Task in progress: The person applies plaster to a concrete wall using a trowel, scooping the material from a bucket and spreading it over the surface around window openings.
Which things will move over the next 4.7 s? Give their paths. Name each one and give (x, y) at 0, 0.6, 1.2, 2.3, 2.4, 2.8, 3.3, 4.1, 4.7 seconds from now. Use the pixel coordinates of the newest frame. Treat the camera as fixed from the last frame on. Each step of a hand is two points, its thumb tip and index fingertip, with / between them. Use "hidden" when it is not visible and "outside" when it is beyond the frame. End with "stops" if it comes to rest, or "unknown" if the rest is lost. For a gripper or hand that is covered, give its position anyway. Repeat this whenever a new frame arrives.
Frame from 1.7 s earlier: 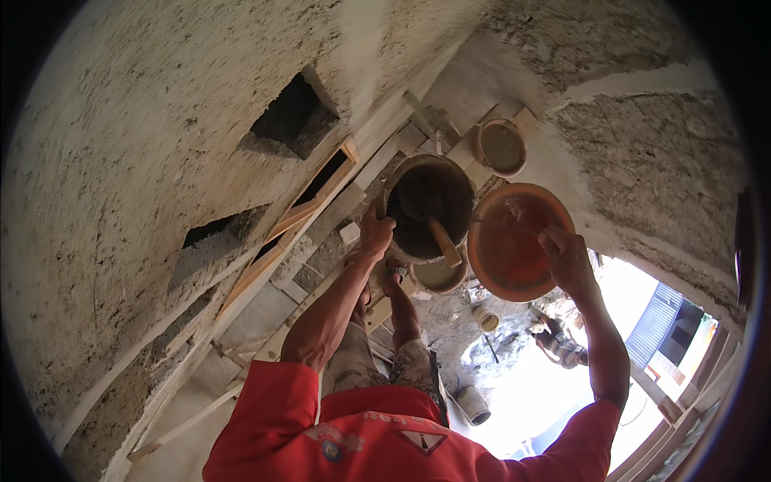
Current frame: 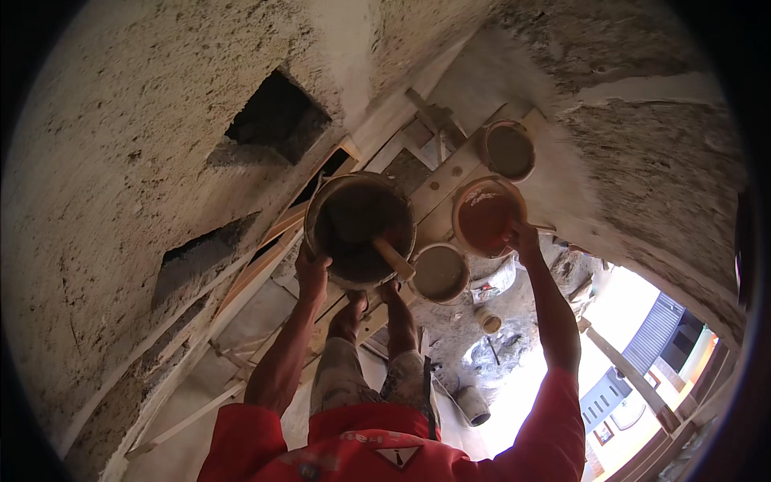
dark plaster bucket: (360, 230) (354, 234) (352, 264) (246, 333) (231, 337) (210, 347) (208, 364) (201, 417) (196, 432)
wooden-handled trowel: (378, 242) (373, 245) (397, 263) (289, 340) (280, 341) (262, 324) (239, 342) (212, 398) (169, 407)
orange bucket: (489, 217) (482, 212) (472, 231) (472, 231) (472, 231) (472, 231) (472, 231) hidden hidden
left hand: (329, 259)/(317, 233) (325, 270)/(314, 247) (315, 303)/(302, 270) (235, 365)/(204, 330) (223, 370)/(195, 335) (213, 383)/(185, 352) (219, 397)/(193, 375) (220, 435)/(203, 425) (218, 448)/(202, 439)
right hand: (513, 221)/(512, 226) (493, 223)/(493, 220) (409, 283)/(400, 268) (304, 356)/(315, 342) (293, 358)/(299, 339) (293, 340)/(279, 321) (268, 359)/(252, 337) (230, 409)/(223, 391) (189, 417)/(184, 403)

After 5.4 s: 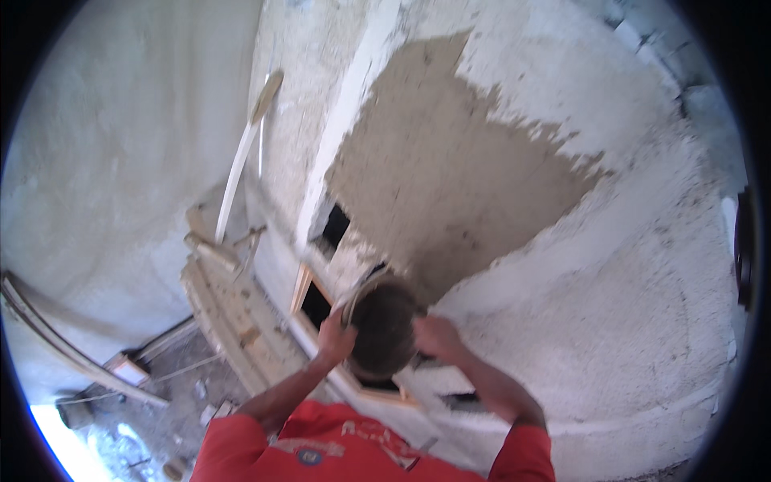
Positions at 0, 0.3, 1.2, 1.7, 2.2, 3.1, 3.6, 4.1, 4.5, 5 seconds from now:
dark plaster bucket: (382, 325) (381, 318) (374, 307) (368, 314) (362, 316) (362, 323) (360, 321) stops
wooden-handled trowel: (412, 321) (397, 314) (389, 307) (383, 310) (374, 322) (364, 328) (383, 308) (375, 324) (364, 335) (372, 334)
left hand: (353, 326)/(349, 301) (351, 318)/(350, 290) (340, 312)/(339, 287) (334, 322)/(334, 300) (333, 322)/(332, 297) (331, 335)/(326, 311) (328, 332)/(324, 308) (324, 332)/(321, 306) (323, 333)/(320, 305) (329, 329)/(324, 301)
right hand: (417, 339)/(420, 336) (407, 333)/(410, 331) (394, 327)/(394, 317) (397, 326)/(397, 325) (378, 337)/(378, 337) (374, 341)/(374, 338) (392, 328)/(391, 318) (384, 336)/(385, 329) (378, 348)/(374, 335) (379, 338)/(380, 336)

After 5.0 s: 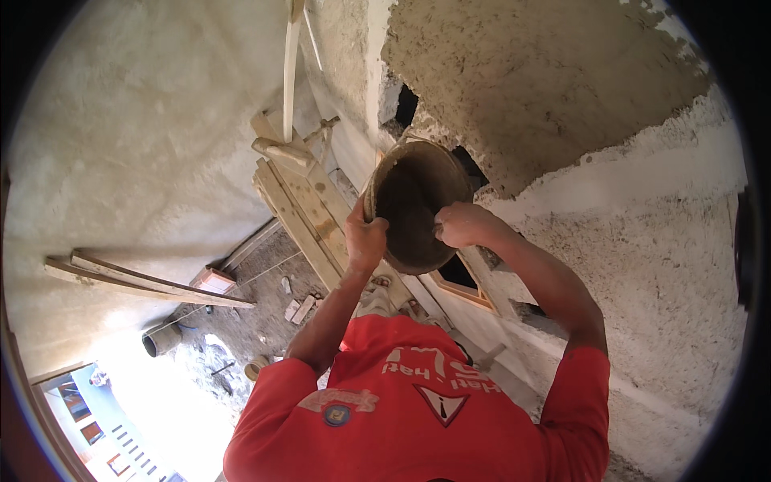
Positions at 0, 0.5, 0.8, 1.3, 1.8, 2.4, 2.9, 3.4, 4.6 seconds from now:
dark plaster bucket: (418, 206) (419, 202) (423, 210) (427, 198) (427, 192) (397, 159) (363, 174) (403, 180) (355, 101)
wooden-handled trowel: (435, 227) (450, 190) (442, 216) (457, 182) (436, 209) (455, 153) (584, 1) (486, 179) (431, 62)
left hand: (381, 221)/(377, 189) (381, 221)/(377, 189) (385, 223)/(382, 190) (391, 208)/(386, 173) (387, 210)/(380, 174) (354, 190)/(344, 156) (321, 208)/(311, 175) (363, 198)/(354, 161) (295, 151)/(280, 107)
right hand: (442, 232)/(445, 229) (456, 211)/(459, 206) (459, 228)/(457, 217) (470, 203)/(473, 195) (449, 229)/(456, 210) (502, 194)/(505, 153) (628, 29)/(623, 15) (541, 195)/(533, 169) (518, 96)/(516, 58)

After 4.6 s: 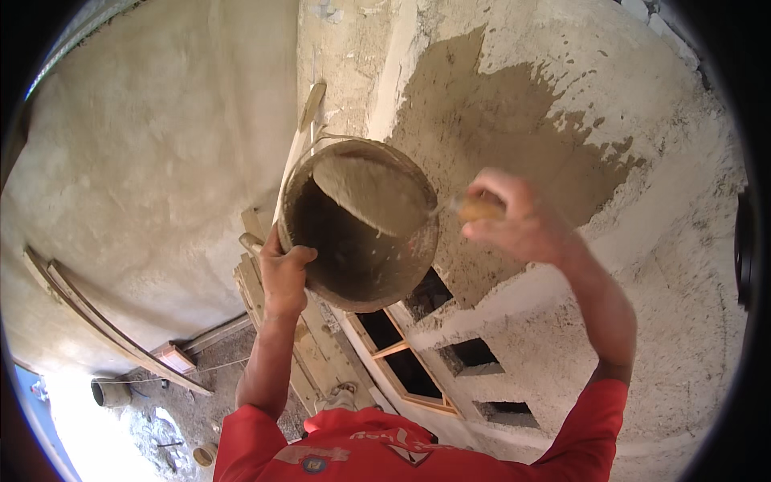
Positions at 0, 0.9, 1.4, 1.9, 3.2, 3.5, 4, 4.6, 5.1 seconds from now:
dark plaster bucket: (358, 224) (370, 253) (373, 259) (382, 258) (358, 212) (336, 213) (351, 233) (376, 249) (383, 257)
wooden-handled trowel: (416, 205) (407, 265) (382, 274) (401, 277) (412, 198) (437, 121) (532, 80) (407, 258) (429, 254)
left hand: (310, 254)/(302, 217) (329, 273)/(326, 242) (330, 272)/(330, 240) (340, 270)/(340, 235) (309, 240)/(301, 206) (288, 244)/(283, 211) (310, 256)/(304, 224) (335, 269)/(332, 237) (339, 274)/(339, 239)
right hand: (468, 228)/(471, 200) (440, 283)/(443, 268) (414, 298)/(397, 280) (432, 297)/(418, 278) (459, 233)/(455, 198) (491, 139)/(483, 120) (538, 85)/(538, 73) (426, 283)/(421, 261) (457, 265)/(440, 248)

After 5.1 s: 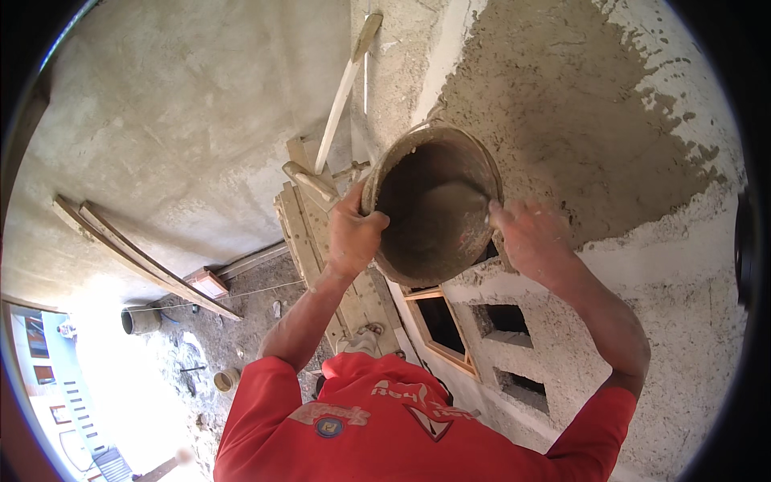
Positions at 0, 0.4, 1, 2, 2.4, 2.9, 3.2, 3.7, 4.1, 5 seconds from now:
dark plaster bucket: (432, 204) (442, 199) (438, 144) (414, 147) (448, 173) (449, 179) (435, 149) (397, 146) (420, 182) (456, 196)
wooden-handled trowel: (484, 207) (477, 222) (454, 185) (616, 58) (498, 180) (457, 221) (445, 189) (575, 72) (661, 137) (447, 212)
left hand: (381, 217)/(384, 177) (403, 209)/(400, 165) (382, 162)/(379, 124) (359, 166)/(356, 128) (400, 180)/(402, 137) (407, 185)/(411, 134) (376, 166)/(374, 126) (338, 169)/(334, 129) (367, 198)/(366, 163) (398, 218)/(400, 177)
right hand: (512, 226)/(496, 204) (485, 235)/(486, 218) (489, 219)/(490, 186) (623, 75)/(619, 61) (524, 205)/(513, 182) (461, 238)/(462, 214) (479, 220)/(481, 190) (626, 118)/(613, 96) (668, 153)/(669, 139) (468, 258)/(458, 232)

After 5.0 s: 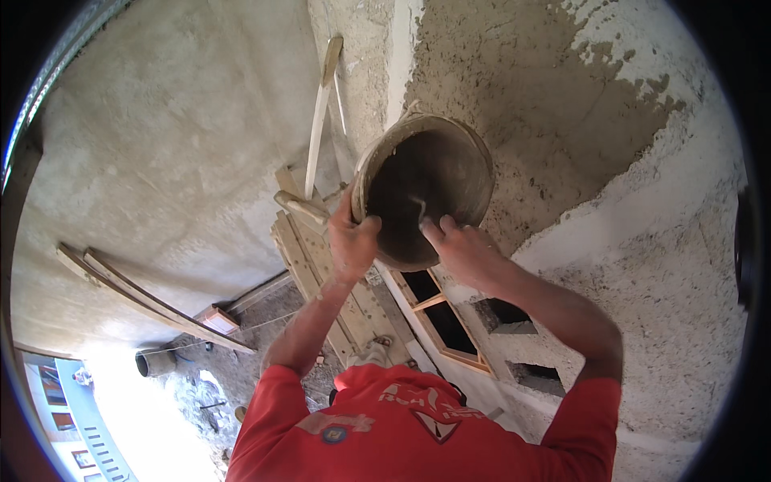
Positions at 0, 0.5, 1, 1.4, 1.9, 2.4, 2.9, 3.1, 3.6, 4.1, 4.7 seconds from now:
dark plaster bucket: (423, 192) (429, 199) (437, 192) (432, 185) (395, 151) (389, 180) (403, 190) (403, 187) (384, 182) (397, 187) (410, 192)
wooden-handled trowel: (420, 208) (454, 226) (475, 201) (431, 224) (462, 125) hidden (448, 219) (432, 225) (399, 214) (428, 214) (418, 184)
left hand: (371, 220)/(368, 182) (378, 220)/(378, 183) (394, 218)/(388, 170) (386, 208)/(375, 168) (344, 187)/(333, 152) (343, 212)/(334, 179) (363, 225)/(352, 195) (367, 229)/(352, 202) (340, 218)/(330, 185) (350, 220)/(343, 184) (358, 217)/(354, 180)
right hand: (448, 250)/(434, 226) (486, 261)/(470, 234) (491, 220)/(484, 199) (449, 248)/(451, 219) (536, 178)/(531, 121) unknown

